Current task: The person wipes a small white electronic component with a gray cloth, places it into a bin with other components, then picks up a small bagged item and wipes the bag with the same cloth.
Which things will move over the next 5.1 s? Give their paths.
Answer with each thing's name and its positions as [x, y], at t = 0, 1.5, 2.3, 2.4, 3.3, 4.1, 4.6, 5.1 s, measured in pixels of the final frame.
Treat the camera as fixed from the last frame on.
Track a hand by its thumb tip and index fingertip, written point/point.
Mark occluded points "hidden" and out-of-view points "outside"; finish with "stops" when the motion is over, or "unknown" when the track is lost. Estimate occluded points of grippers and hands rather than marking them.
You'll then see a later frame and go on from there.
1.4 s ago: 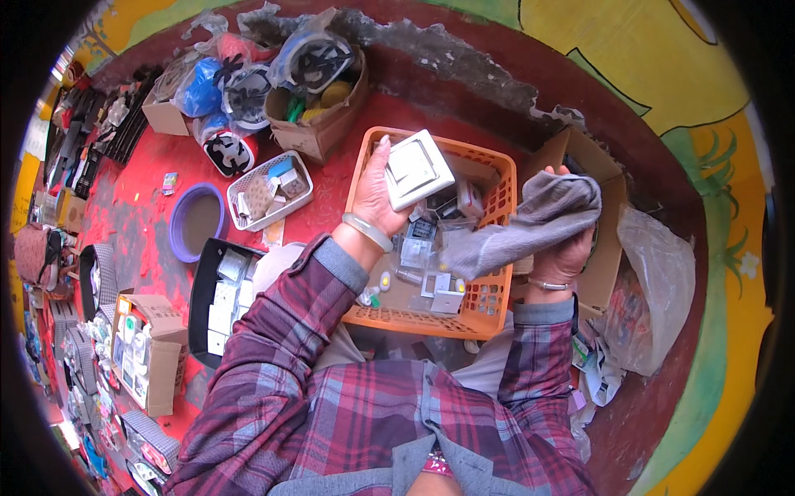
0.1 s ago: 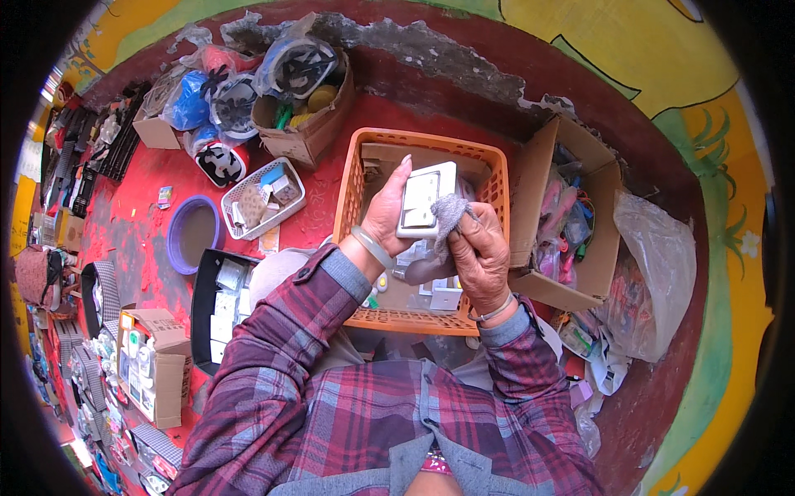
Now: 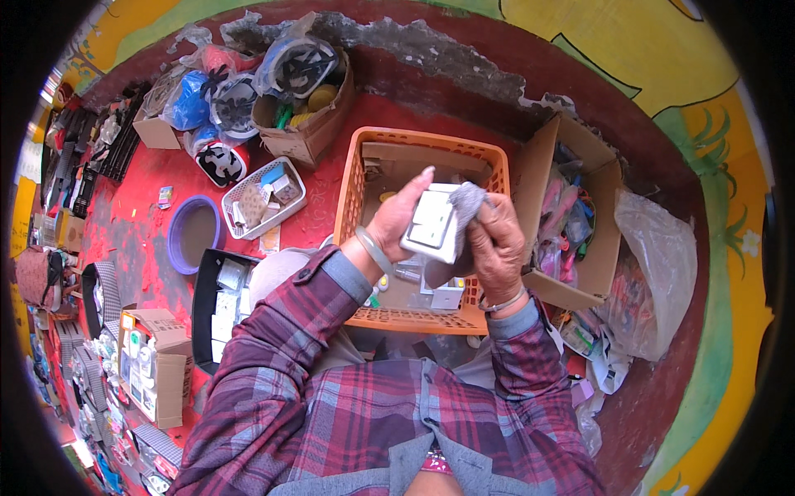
white square wall switch: [432, 223] [429, 232] [442, 178] [439, 178] [459, 209] [406, 167] [175, 325] [248, 350]
gray cloth: [461, 223] [473, 259] [457, 241] [471, 236] [480, 218] [500, 232] [491, 282] [495, 285]
left hand: [426, 170]/[464, 189] [431, 169]/[439, 209] [448, 197]/[450, 168] [445, 196]/[447, 167] [460, 228]/[466, 187] [411, 190]/[396, 151] [179, 332]/[171, 321] [246, 352]/[242, 352]
right hand: [464, 221]/[464, 200] [468, 221]/[452, 211] [481, 197]/[474, 184] [497, 194]/[490, 181] [502, 210]/[494, 183] [508, 228]/[496, 211] [504, 258]/[494, 239] [506, 268]/[493, 250]

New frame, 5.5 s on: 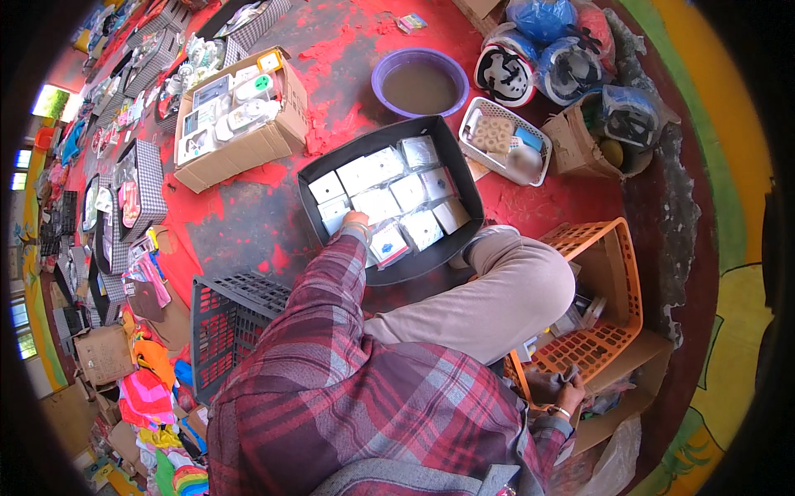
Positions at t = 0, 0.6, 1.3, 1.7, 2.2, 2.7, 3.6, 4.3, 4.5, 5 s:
white square wall switch: [361, 228] [362, 204] hidden hidden hidden hidden hidden hidden hidden hidden
gray cloth: [550, 382] [546, 381] [611, 385] [611, 434] [597, 434] [601, 432] [617, 393] [612, 388] [597, 391] [593, 388]
white square plate in clear plastic bag: hidden hidden [537, 303] [537, 303] [537, 303] [540, 313] [639, 357] [654, 284] [653, 283] [654, 293]
left hand: [365, 211]/[362, 209] [375, 222]/[374, 201] [630, 212]/[633, 205] [566, 291]/[565, 290] [522, 292]/[532, 281] [541, 304]/[544, 306] [648, 344]/[642, 349] [663, 277]/[665, 273] [662, 274]/[664, 272] [665, 281]/[668, 282]
right hand: [566, 383]/[571, 366] [563, 383]/[567, 366] [632, 405]/[636, 385] [629, 438]/[633, 426] [614, 438]/[617, 427] [619, 437]/[627, 421] [644, 384]/[652, 369] [644, 389]/[648, 382] [625, 387]/[632, 374] [605, 393]/[610, 377]

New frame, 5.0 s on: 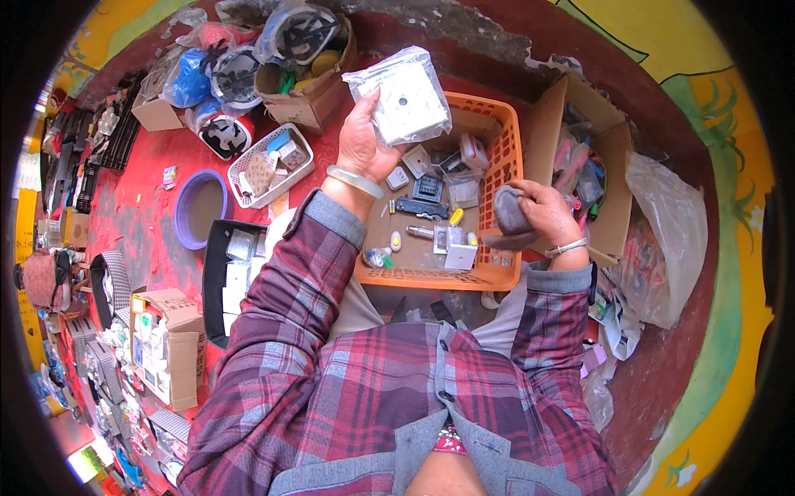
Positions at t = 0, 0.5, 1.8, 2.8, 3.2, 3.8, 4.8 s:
gray cloth: [511, 215] [501, 202] [440, 168] [479, 170] [509, 155] [479, 177] [478, 169]
white square plate in clear plastic bag: [404, 99] [403, 104] [446, 136] [455, 154] [457, 151] [423, 206] [444, 213]
left hand: [374, 87]/[394, 75] [377, 90]/[397, 79] [415, 119]/[466, 124] [447, 141]/[475, 138] [433, 129]/[460, 123] [435, 183]/[445, 186] [456, 193]/[460, 194]
right hand: [529, 202]/[515, 185] [523, 189]/[510, 173] [451, 169]/[452, 130] [495, 121]/[479, 115] [549, 148]/[514, 119] [500, 159]/[475, 157] [476, 152]/[469, 149]

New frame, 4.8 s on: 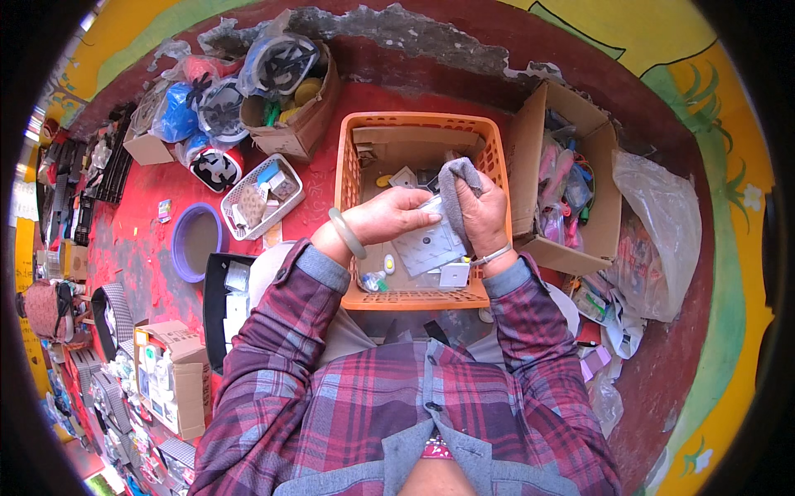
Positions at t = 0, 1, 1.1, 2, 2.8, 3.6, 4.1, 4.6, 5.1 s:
gray cloth: [458, 192] [503, 197] [520, 195] [508, 184] [486, 212] [488, 195] [501, 194] [484, 202] [451, 221]
white square plate in clear plastic bag: [429, 238] [415, 230] [404, 216] [412, 182] [408, 189] [445, 222] [445, 226] [426, 247] [419, 259]
left hand: [438, 218]/[443, 218] [415, 213]/[424, 213] [396, 198]/[410, 193] [395, 164]/[406, 149] [393, 175]/[409, 154] [444, 214]/[455, 192] [440, 220]/[453, 195] [439, 217]/[448, 224] [439, 229]/[453, 224]
right hand: [455, 176]/[449, 172] [521, 156]/[509, 156] [562, 162]/[541, 153] [514, 173]/[507, 165] [461, 209]/[456, 184] [485, 185]/[486, 176] [515, 170]/[514, 166] [480, 204]/[469, 176] [435, 226]/[432, 209]

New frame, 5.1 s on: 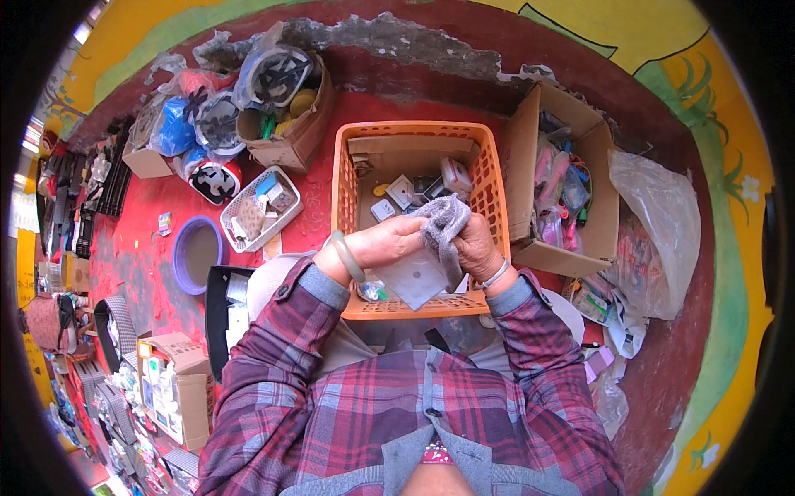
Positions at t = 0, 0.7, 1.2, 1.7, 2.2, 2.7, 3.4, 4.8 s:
gray cloth: [445, 229] [502, 206] [438, 218] [427, 224] [426, 237] [455, 204] [494, 189] [525, 186]
white square plate in clear plastic bag: [415, 268] [407, 213] [409, 219] [399, 197] [371, 166] [426, 167] [448, 218] [426, 177]
left hand: [433, 238]/[447, 233] [388, 175]/[409, 171] [407, 180]/[426, 185] [371, 164]/[396, 162] [328, 151]/[353, 136] [394, 162]/[417, 144] [448, 221]/[448, 217] [408, 181]/[422, 170]
right hand: [429, 235]/[426, 218] [516, 181]/[495, 174] [436, 195]/[428, 194] [419, 210]/[415, 201] [423, 217]/[416, 211] [466, 174]/[461, 168] [497, 173]/[483, 169] [542, 172]/[532, 159]

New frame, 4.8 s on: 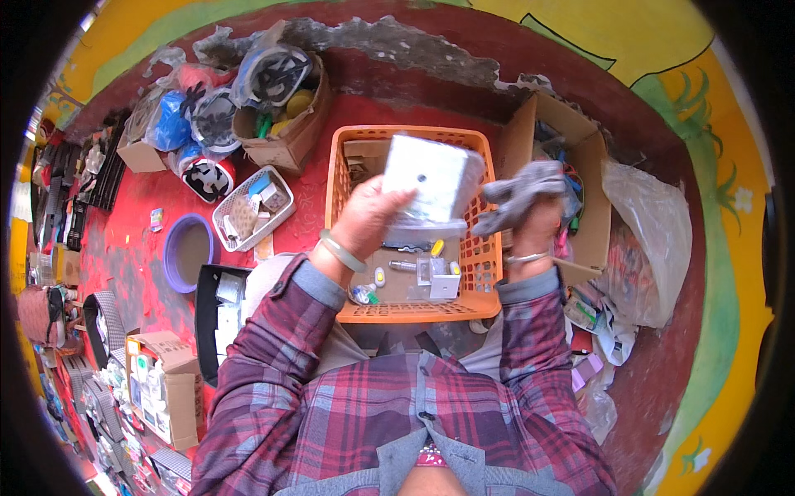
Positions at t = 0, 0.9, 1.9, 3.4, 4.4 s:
gray cloth: [522, 195] [460, 218] [496, 191] [517, 212] [475, 205]
white square plate in clear plastic bag: [425, 182] [427, 181] [432, 187] [406, 191] hidden
left hand: [407, 186]/[420, 176] [415, 184]/[428, 175] [419, 190]/[426, 180] [361, 156]/[415, 146] unknown
right hand: [539, 181]/[530, 168] [448, 208]/[443, 198] [507, 186]/[488, 162] [554, 198]/[528, 170] [473, 182]/[463, 164]

